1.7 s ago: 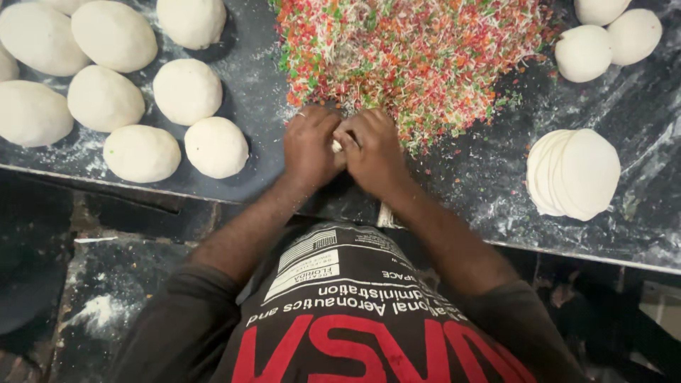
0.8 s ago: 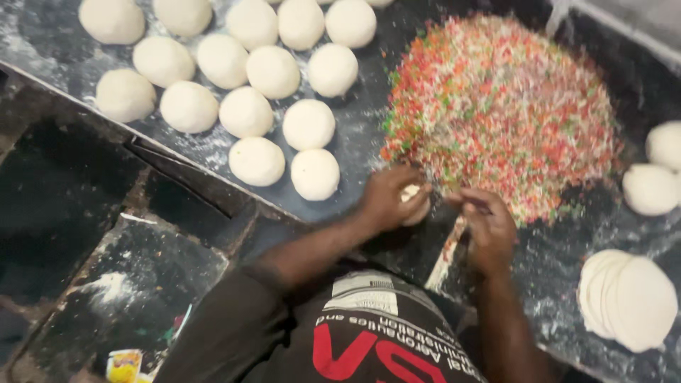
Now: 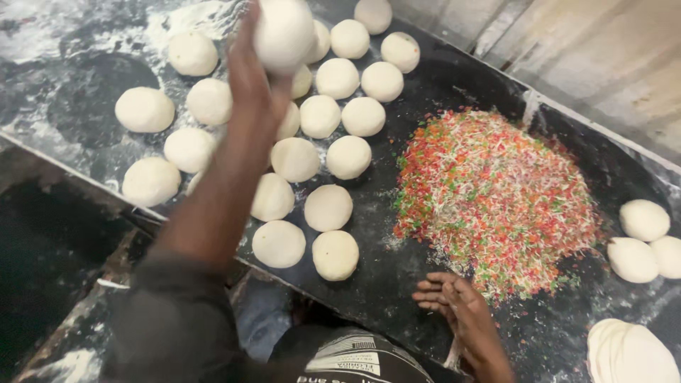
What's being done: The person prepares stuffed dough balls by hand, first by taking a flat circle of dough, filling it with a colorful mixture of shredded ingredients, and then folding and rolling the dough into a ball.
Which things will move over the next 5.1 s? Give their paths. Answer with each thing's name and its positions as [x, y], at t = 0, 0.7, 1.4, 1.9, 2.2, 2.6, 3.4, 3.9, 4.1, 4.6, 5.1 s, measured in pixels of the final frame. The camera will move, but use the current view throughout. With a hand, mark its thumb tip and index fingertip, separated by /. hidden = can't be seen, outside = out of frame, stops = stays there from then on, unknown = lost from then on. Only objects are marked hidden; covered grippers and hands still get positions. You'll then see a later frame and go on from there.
white dough round: [647, 360] [647, 360] outside outside outside outside outside [421, 284] [341, 271] [311, 282] [390, 277]
left hand: [276, 50]/[270, 54] [369, 236]/[370, 233] [420, 332]/[425, 317] [419, 332]/[423, 320] [419, 335]/[419, 320] [416, 337]/[416, 324] [423, 336]/[423, 326] [395, 247]/[424, 260] [332, 243]/[361, 245] [317, 250]/[349, 251] [369, 238]/[396, 244]
right hand: [446, 282]/[430, 277] outside outside outside [637, 379]/outside outside outside [482, 303]/[482, 296] [552, 254]/[551, 255] [491, 299]/[524, 280] [468, 271]/[481, 237]

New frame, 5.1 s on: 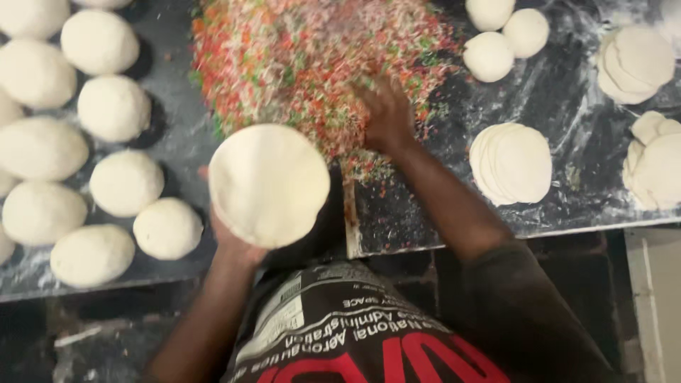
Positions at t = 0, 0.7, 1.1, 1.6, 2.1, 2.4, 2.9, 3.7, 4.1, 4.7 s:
white dough round: [268, 185] [318, 135] [349, 138] [343, 139] [355, 157] [366, 169] [362, 181] [294, 203] [259, 180] [266, 185]
handful of colorful shredded filling: [367, 110] [319, 135] [345, 124] hidden hidden hidden hidden hidden hidden hidden
left hand: [208, 164]/[256, 145] [276, 110]/[312, 92] [301, 112]/[338, 101] [331, 122]/[334, 114] [327, 138]/[347, 135] [354, 139]/[371, 135] [354, 137]/[377, 141] [303, 168]/[304, 160] [264, 168]/[255, 163] [273, 163]/[263, 168]
right hand: [363, 118]/[354, 73] [323, 137]/[319, 99] [358, 148]/[372, 110] [356, 139]/[356, 113] [347, 153]/[349, 134] [366, 148]/[354, 133] [349, 183]/[357, 146] [298, 183]/[282, 170] [264, 180]/[267, 173] [299, 214]/[259, 178]

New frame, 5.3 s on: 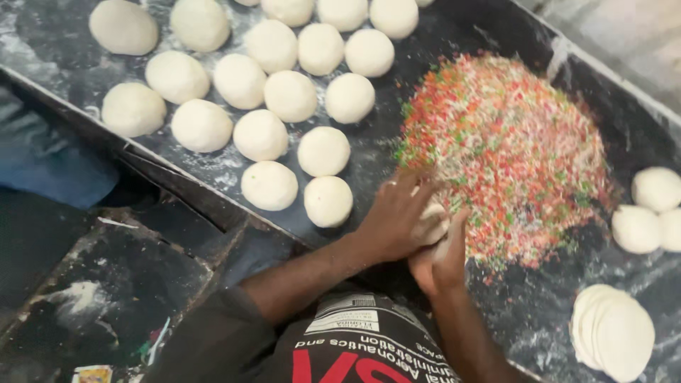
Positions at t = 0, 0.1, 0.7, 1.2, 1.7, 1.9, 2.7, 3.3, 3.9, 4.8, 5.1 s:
white dough round: [624, 335] [624, 335] [624, 335] [624, 335] [607, 334] [608, 345] [507, 227] [344, 208] [388, 223] [535, 229] [585, 248]
handful of colorful shredded filling: hidden hidden hidden hidden hidden hidden hidden hidden hidden [452, 211] [476, 215]
left hand: [441, 226]/[440, 201] [437, 238]/[433, 193] outside [333, 63]/[339, 74] [403, 261]/[404, 244] [418, 268]/[420, 249] [429, 204]/[452, 208] [299, 190]/[324, 190] [335, 191]/[361, 199] [431, 160]/[465, 175] [456, 178]/[484, 190]
right hand: [471, 220]/[424, 199] [471, 219]/[416, 200] [434, 252]/[422, 246] [548, 288]/[544, 288] [614, 336]/[626, 345] [612, 349]/[606, 355] [499, 256]/[502, 253] [439, 177]/[435, 167] [438, 224]/[480, 191] [482, 214]/[477, 188] [474, 237]/[503, 214]

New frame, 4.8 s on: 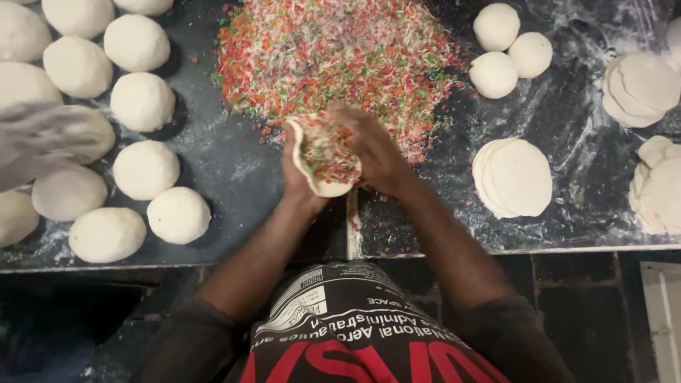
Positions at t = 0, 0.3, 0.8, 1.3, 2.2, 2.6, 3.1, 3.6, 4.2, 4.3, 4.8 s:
white dough round: [325, 155] [345, 156] [346, 160] [357, 172] [360, 175] [345, 188] [252, 202] [256, 191] [197, 180] [113, 153] hidden
handful of colorful shredded filling: [329, 152] [346, 144] hidden hidden hidden hidden hidden hidden hidden hidden hidden
left hand: [279, 117]/[325, 109] [306, 121]/[343, 114] [332, 138]/[341, 132] [355, 135]/[376, 141] [369, 138]/[388, 149] [346, 150]/[365, 154] [279, 187]/[265, 183] [277, 176]/[268, 173] [206, 162]/[200, 141] [108, 140]/[104, 120] [168, 144]/[166, 139]
right hand: [348, 141]/[335, 117] [353, 167]/[367, 128] [350, 148]/[356, 132] [365, 157]/[366, 150] [365, 171]/[372, 142] [344, 185]/[352, 152] [272, 194]/[275, 178] [311, 192]/[286, 185] [365, 163]/[328, 183] [369, 159]/[345, 171] [556, 164]/[581, 163]

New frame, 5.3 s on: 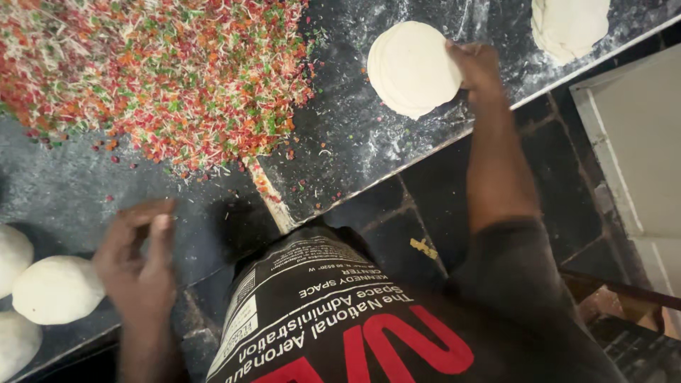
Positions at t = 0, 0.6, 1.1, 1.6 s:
white dough round: [417, 67] [276, 112] [90, 272] [150, 209]
left hand: [161, 216]/[163, 213] [148, 189]/[183, 149] [4, 260]/[74, 191] [60, 212]/[129, 162]
right hand: [449, 46]/[458, 51] [336, 95]/[326, 87] [204, 153]/[194, 69] [220, 115]/[198, 84]

